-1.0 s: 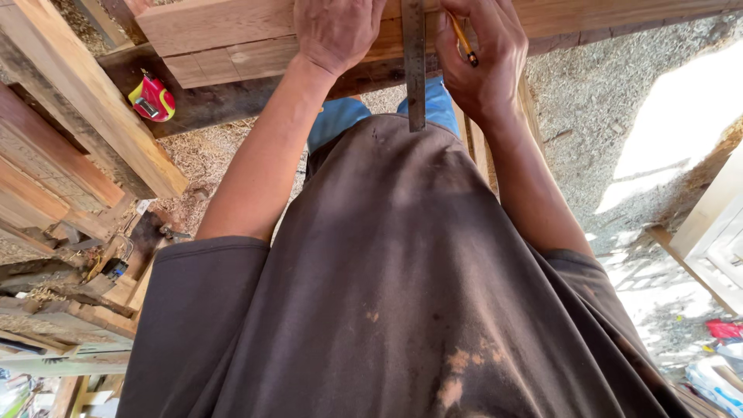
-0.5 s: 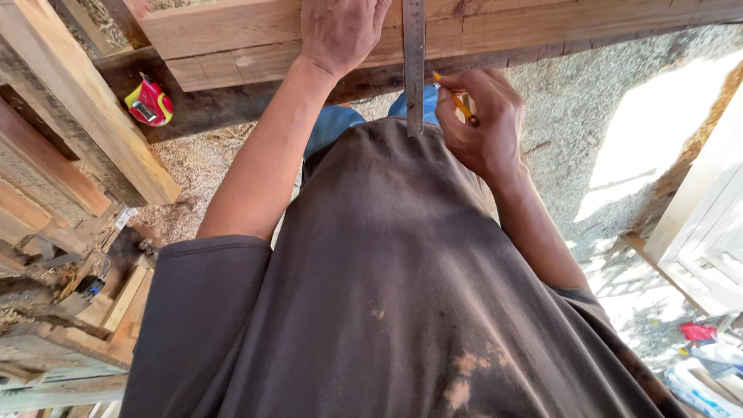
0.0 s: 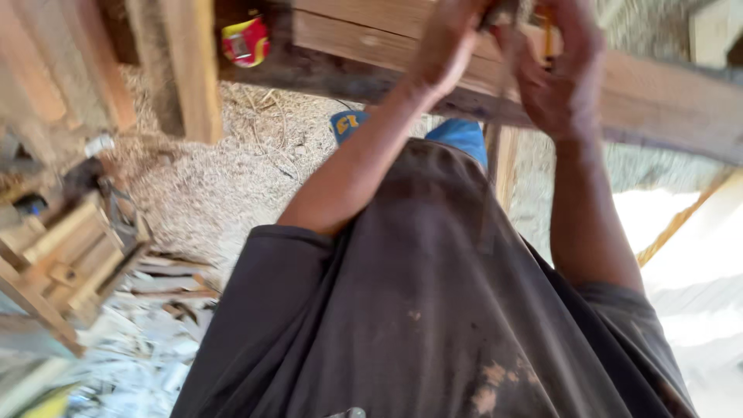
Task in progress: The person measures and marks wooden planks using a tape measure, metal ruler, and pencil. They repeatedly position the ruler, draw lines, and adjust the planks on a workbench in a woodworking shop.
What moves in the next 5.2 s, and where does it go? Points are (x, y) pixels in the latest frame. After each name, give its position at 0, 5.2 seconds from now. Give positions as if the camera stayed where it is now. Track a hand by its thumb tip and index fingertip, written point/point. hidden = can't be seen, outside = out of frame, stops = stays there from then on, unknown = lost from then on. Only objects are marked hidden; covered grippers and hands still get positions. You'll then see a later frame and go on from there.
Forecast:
yellow pencil: (548, 37) outside
metal try square ruler: (507, 58) outside
left hand: outside (356, 48)/(351, 72)
right hand: (503, 34)/(516, 8) outside

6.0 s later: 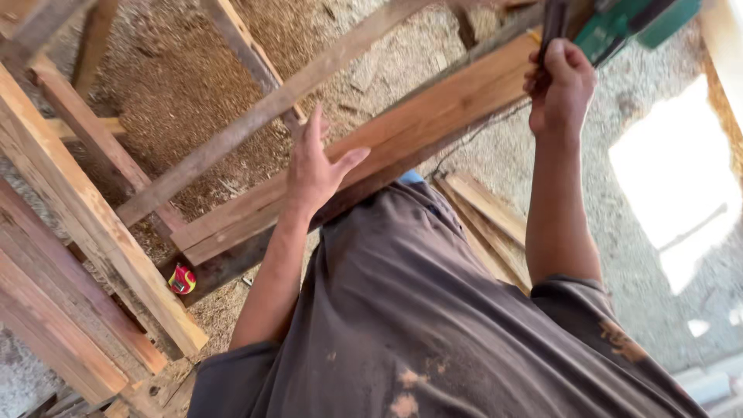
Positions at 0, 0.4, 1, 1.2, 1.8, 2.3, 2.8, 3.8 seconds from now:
yellow pencil: (535, 37) (546, 48) (563, 65) outside hidden hidden hidden hidden
metal try square ruler: (555, 23) hidden hidden hidden outside stops
pair of wooden planks: (377, 145) (375, 153) (402, 109) (417, 21) outside outside outside outside
left hand: (366, 159)/(323, 112) (359, 194)/(316, 139) (393, 158)/(360, 94) (416, 96)/(349, 15) (275, 72)/outside (10, 257)/outside (7, 342)/outside (128, 248)/outside
right hand: (550, 44)/(541, 44) outside (556, 89)/(543, 80) outside outside unknown

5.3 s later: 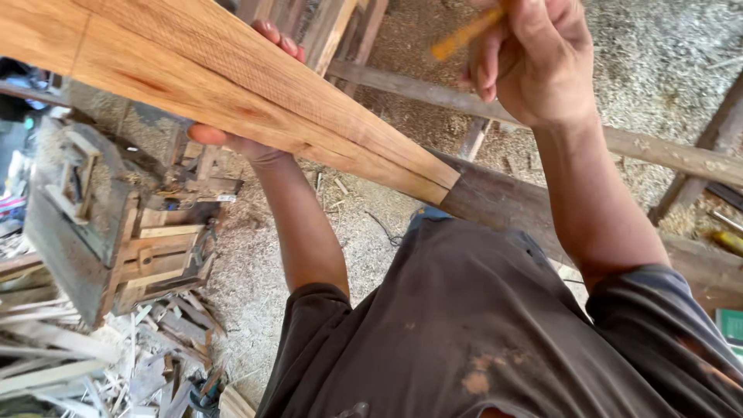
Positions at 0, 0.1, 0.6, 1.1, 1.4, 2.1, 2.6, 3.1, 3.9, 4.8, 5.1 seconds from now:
yellow pencil: (470, 31) (468, 44) outside outside outside outside outside outside outside outside outside
pair of wooden planks: (238, 87) (237, 84) (207, 21) (223, 13) (245, 8) outside outside (276, 2) (260, 19) outside outside
left hand: (200, 147)/(252, 32) (199, 134)/(248, 22) (233, 133)/outside (236, 115)/outside (248, 101)/outside (276, 80)/(306, 2) (297, 91)/outside (249, 109)/outside (192, 77)/outside (205, 32)/outside (203, 20)/outside
right hand: outside/(474, 16) outside/(476, 22) outside outside outside outside outside outside outside outside outside

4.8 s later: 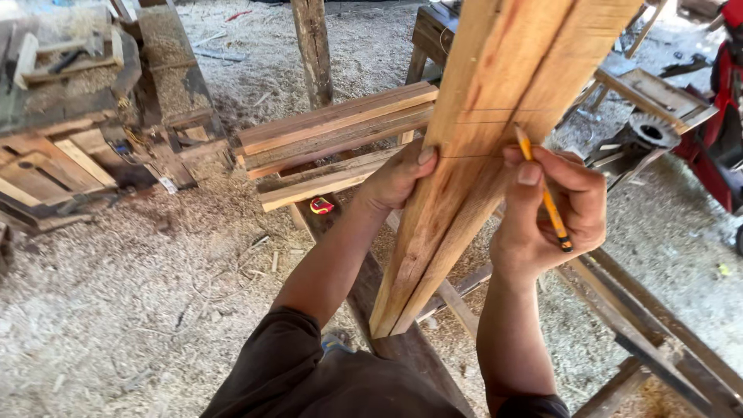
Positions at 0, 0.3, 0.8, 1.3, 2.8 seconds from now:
yellow pencil: (543, 189) (546, 184) (563, 228) (523, 204) (496, 174)
pair of wooden planks: (482, 157) (489, 155) (445, 162) (441, 165) (444, 175)
left hand: (426, 158)/(466, 135) (431, 154)/(470, 137) (394, 161)/(440, 134) (388, 157)/(433, 135) (396, 152)/(438, 141)
right hand: (532, 163)/(540, 161) (537, 162)/(545, 159) (556, 199)/(559, 197) (517, 179)/(525, 171) (479, 150)/(485, 148)

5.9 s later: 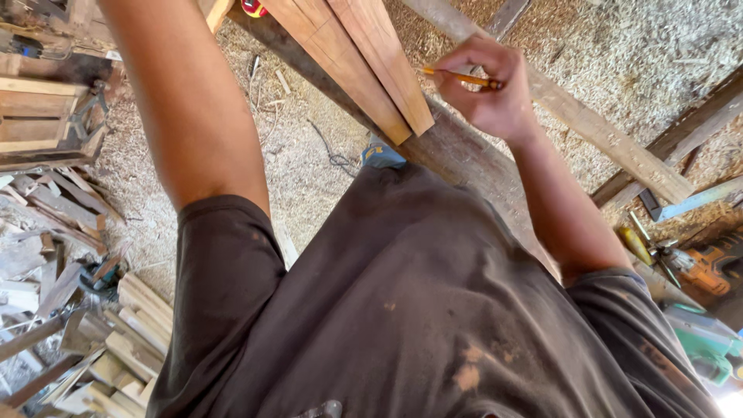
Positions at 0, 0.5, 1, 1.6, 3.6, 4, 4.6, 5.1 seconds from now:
yellow pencil: (462, 78) (464, 136) (485, 148) (423, 3) hidden hidden hidden hidden
pair of wooden planks: hidden hidden (256, 24) outside hidden outside outside outside
right hand: (446, 79)/(440, 77) (456, 139)/(453, 132) (474, 147)/(473, 144) (386, 72)/outside unknown

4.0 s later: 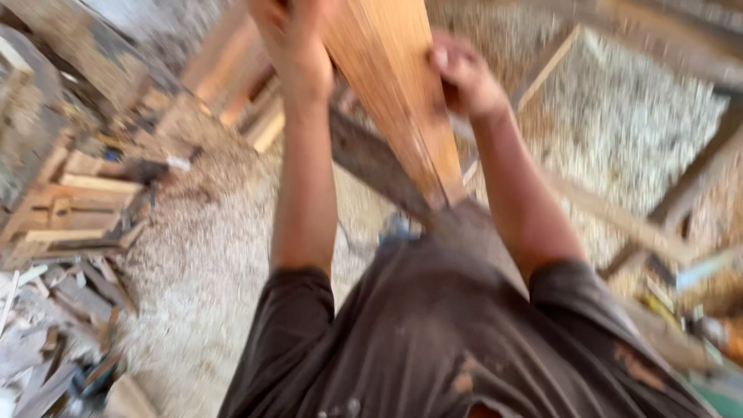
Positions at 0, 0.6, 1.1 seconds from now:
pair of wooden planks: (389, 87) outside outside
left hand: (332, 3)/outside outside outside
right hand: (438, 59)/(405, 42) outside outside

